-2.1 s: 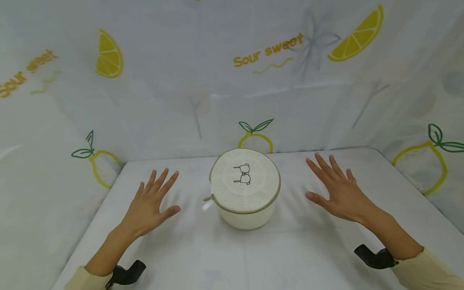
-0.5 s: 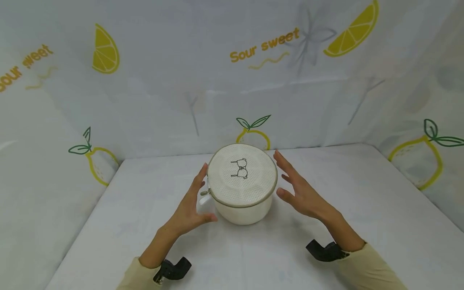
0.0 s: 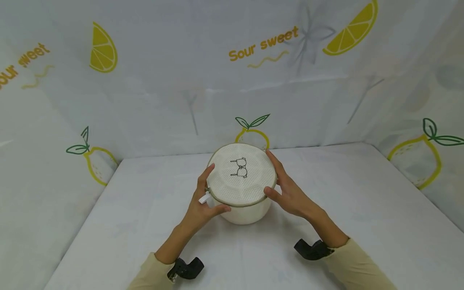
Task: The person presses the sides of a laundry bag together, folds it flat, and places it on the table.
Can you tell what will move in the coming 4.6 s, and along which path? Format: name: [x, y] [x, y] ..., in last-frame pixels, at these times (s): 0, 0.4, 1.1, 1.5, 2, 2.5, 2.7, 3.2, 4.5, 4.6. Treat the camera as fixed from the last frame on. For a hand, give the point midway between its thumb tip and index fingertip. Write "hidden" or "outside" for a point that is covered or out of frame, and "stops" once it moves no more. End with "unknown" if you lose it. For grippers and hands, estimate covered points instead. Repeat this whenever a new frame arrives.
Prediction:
right hand: [271, 169] [269, 172] [263, 184] [265, 179] [264, 175] [263, 177] stops

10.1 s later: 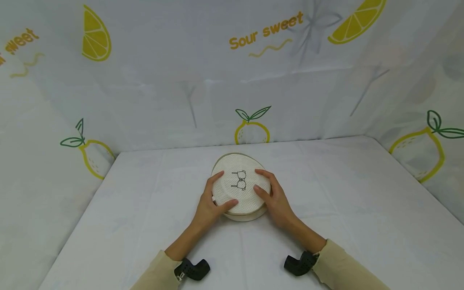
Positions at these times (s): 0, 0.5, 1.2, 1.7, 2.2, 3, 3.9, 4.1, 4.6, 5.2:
right hand: [260, 179] [260, 179] [258, 181] [258, 181] [259, 181] [261, 181] [261, 184] [261, 185] [257, 186] [252, 189]

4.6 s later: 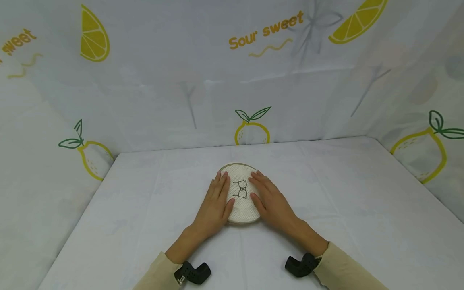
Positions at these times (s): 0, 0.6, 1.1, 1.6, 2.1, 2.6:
left hand: [236, 188] [240, 192] [242, 190] [243, 183] [251, 183] [252, 184]
right hand: [257, 187] [252, 190] [254, 190] [253, 217] [246, 228] [247, 230]

